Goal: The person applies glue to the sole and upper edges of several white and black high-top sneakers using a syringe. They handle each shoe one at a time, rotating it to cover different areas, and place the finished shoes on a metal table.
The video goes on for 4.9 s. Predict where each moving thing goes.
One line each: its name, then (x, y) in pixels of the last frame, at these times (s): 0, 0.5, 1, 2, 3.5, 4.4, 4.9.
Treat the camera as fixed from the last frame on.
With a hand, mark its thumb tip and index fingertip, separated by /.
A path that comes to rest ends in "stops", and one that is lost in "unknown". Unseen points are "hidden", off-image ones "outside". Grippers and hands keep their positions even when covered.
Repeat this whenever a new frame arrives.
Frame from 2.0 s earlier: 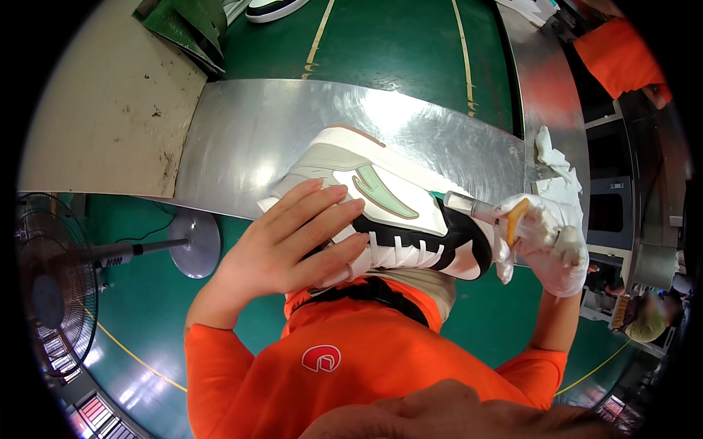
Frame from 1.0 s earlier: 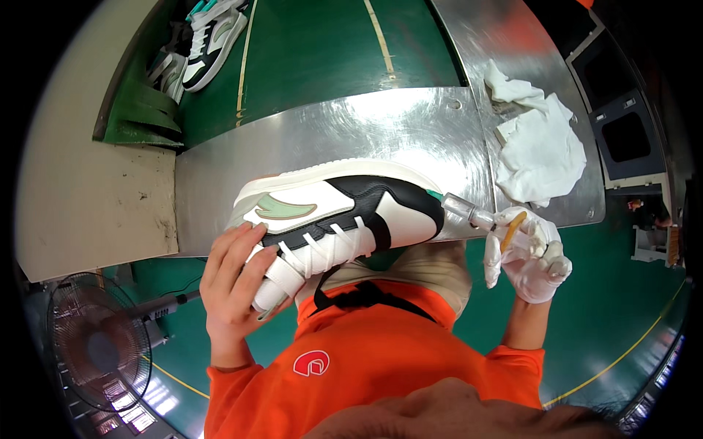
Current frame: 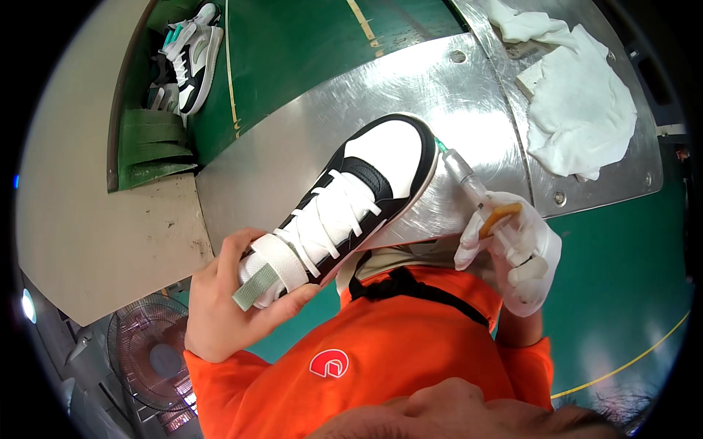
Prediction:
glue syringe with green tip: (475, 191) (447, 226) (418, 267) (261, 164) (326, 188) (390, 194) (369, 219)
white and black high-top sneaker: (346, 203) (332, 230) (338, 226) (273, 191) (289, 183) (286, 195) (308, 223)
left hand: (309, 293)/(262, 235) (324, 157)/(339, 114) (411, 146)/(388, 111) (180, 146)/(203, 125) (185, 145)/(208, 132) (208, 200)/(227, 197) (282, 314)/(309, 301)
right hand: (494, 255)/(473, 198) (426, 322)/(443, 230) (410, 347)/(416, 272) (293, 226)/(297, 165) (383, 265)/(367, 180) (443, 265)/(398, 198) (395, 307)/(377, 225)

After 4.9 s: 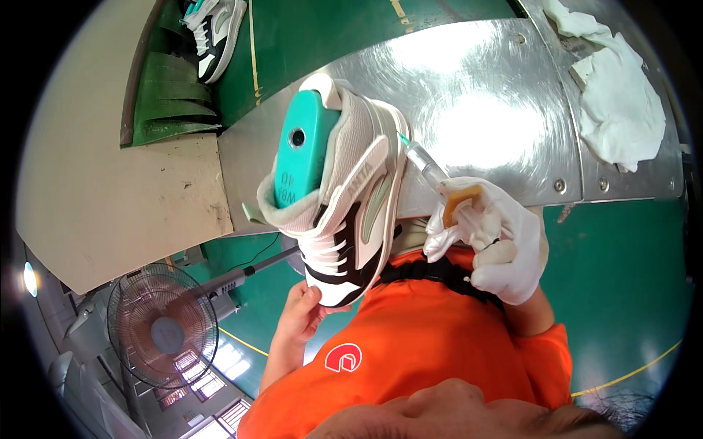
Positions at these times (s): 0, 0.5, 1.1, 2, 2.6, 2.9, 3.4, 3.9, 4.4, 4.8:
glue syringe with green tip: (437, 178) (413, 229) (450, 228) (516, 84) (561, 81) (598, 114) (611, 134) (611, 125) stops
white and black high-top sneaker: (341, 192) (343, 188) (358, 180) (340, 121) (350, 84) (265, 37) (256, 34) (250, 15) (245, 29) (245, 29)
left hand: (310, 286)/(336, 275) (322, 286)/(349, 274) (341, 250)/(297, 189) (283, 128)/(288, 108) (295, 70)/(302, 61) (242, 23)/(234, 17) (238, 20)/(214, 32) (236, 11)/(211, 17) outside outside
right hand: (462, 275)/(441, 187) (400, 327)/(406, 245) (419, 312)/(443, 241) (455, 129)/(504, 58) (503, 121)/(547, 78) (528, 136)/(579, 114) (540, 147)/(595, 133) (560, 142)/(603, 123) (559, 128)/(598, 108) (566, 145)/(600, 120)

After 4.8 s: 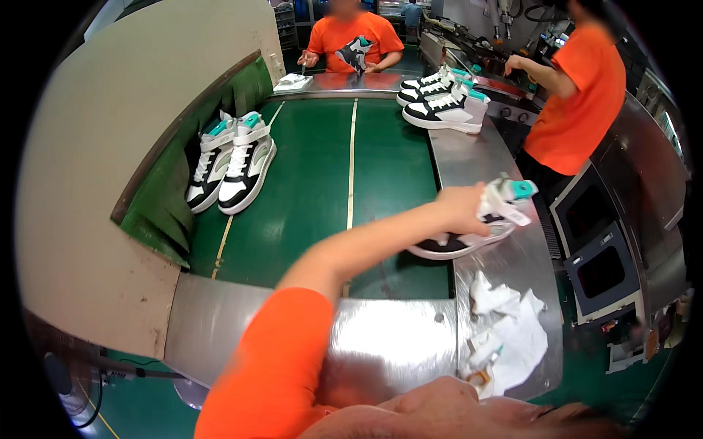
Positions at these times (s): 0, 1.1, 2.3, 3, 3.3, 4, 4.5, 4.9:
glue syringe with green tip: (487, 367) (476, 362) (280, 384) (333, 400) (359, 406) (417, 406) (417, 401) (410, 390)
white and black high-top sneaker: (475, 225) (289, 361) (253, 387) (266, 391) (276, 392) (299, 391) (305, 375) (325, 380)
left hand: (483, 237)/(478, 198) (274, 359)/(274, 318) (250, 423)/(248, 420) (251, 418)/(247, 417) (248, 414)/(248, 415) (266, 417)/(241, 398) (261, 396)/(246, 351) (291, 423)/(261, 380)
right hand: (451, 381)/(484, 362) (453, 381)/(468, 361) (309, 431)/(304, 388) outside/(358, 398) outside/(385, 404) (470, 437)/(424, 407) (448, 429)/(420, 404) (416, 424)/(410, 395)

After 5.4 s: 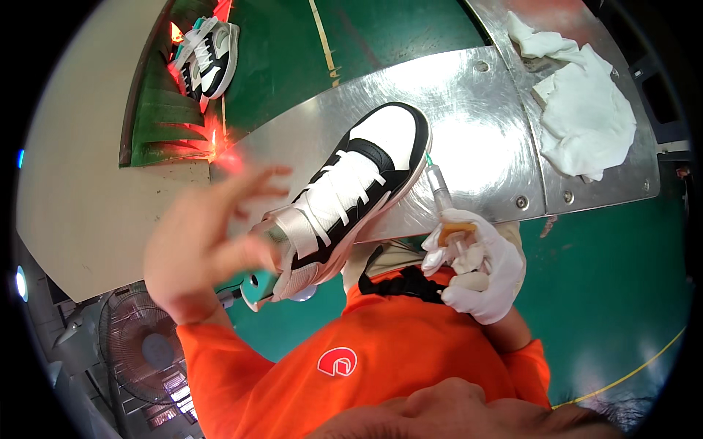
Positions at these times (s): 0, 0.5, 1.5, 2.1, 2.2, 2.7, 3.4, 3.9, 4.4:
glue syringe with green tip: (443, 200) (413, 236) (348, 121) (346, 122) (342, 122) (374, 140) (402, 153) (460, 152) (452, 157)
white and black high-top sneaker: (346, 198) (345, 195) (336, 159) (338, 158) (339, 160) (338, 161) (342, 159) (337, 162) (317, 169)
left hand: (298, 241)/(283, 169) (426, 129)/(396, 102) (231, 101)/(264, 90) (232, 102)/(262, 91) (231, 103)/(262, 92) (229, 103)/(258, 94) (230, 104)/(260, 94) (239, 104)/(264, 110) (240, 180)/(256, 185)
right hand: (431, 297)/(442, 210) (405, 323)/(410, 251) (407, 179)/(377, 131) (410, 176)/(422, 144) (413, 165)/(408, 134) (451, 174)/(408, 137) (493, 218)/(440, 154) (542, 204)/(474, 157) (500, 233)/(454, 165)

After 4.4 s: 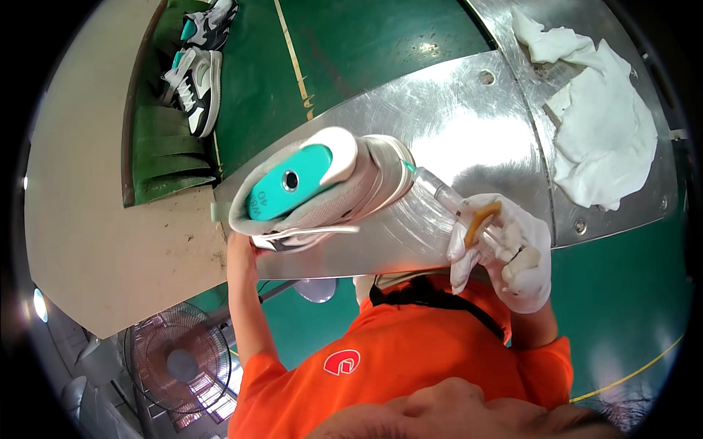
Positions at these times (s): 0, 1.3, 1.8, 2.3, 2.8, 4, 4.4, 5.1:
glue syringe with green tip: (449, 198) (516, 278) (302, 156) (280, 175) (577, 152) (363, 295) (348, 245) (450, 156)
white and black high-top sneaker: (319, 192) (292, 227) (311, 207) (310, 208) (307, 209) (278, 239) (285, 236) (307, 194)
left hand: (243, 212)/(260, 212) (192, 216)/(203, 189) (232, 120)/(274, 105) (232, 120)/(269, 109) (226, 126)/(260, 114) (200, 149)/(228, 133) (203, 147)/(231, 131) (223, 117)/(250, 112)
right hand: (498, 283)/(453, 205) (478, 389)/(529, 268) (345, 263)/(313, 174) (319, 266)/(300, 179) (530, 195)/(573, 149) (402, 410)/(384, 303) (371, 352)/(374, 247) (388, 247)/(426, 159)

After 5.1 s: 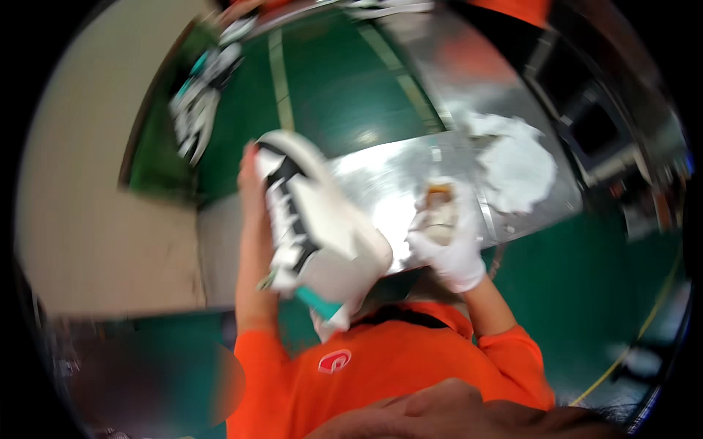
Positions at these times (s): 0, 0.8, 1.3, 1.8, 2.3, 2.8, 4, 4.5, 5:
glue syringe with green tip: (438, 181) (506, 197) (520, 206) (518, 205) (515, 198) (520, 201) (501, 179) (487, 204) (334, 246)
white and black high-top sneaker: (313, 225) (234, 107) (234, 119) stops
white and black high-top sneaker: (390, 4) (390, 4) (390, 4) (390, 4) (390, 4) (397, 7) (346, 250) (334, 271) (317, 277)
left hand: (249, 149)/(269, 154) (227, 132)/(218, 140) (347, 18)/(347, 24) (344, 19)/(344, 26) (344, 16)/(339, 27) (369, 14)/(370, 22) (377, 240)/(362, 181) (305, 305)/(308, 293) (307, 311)/(308, 304)
right hand: (402, 239)/(423, 186) (465, 213)/(498, 194) (466, 220)/(497, 202) (458, 215)/(487, 195) (454, 205)/(481, 184) (456, 205)/(484, 187) (476, 187)/(498, 171) (482, 221)/(482, 205) (409, 254)/(352, 234)

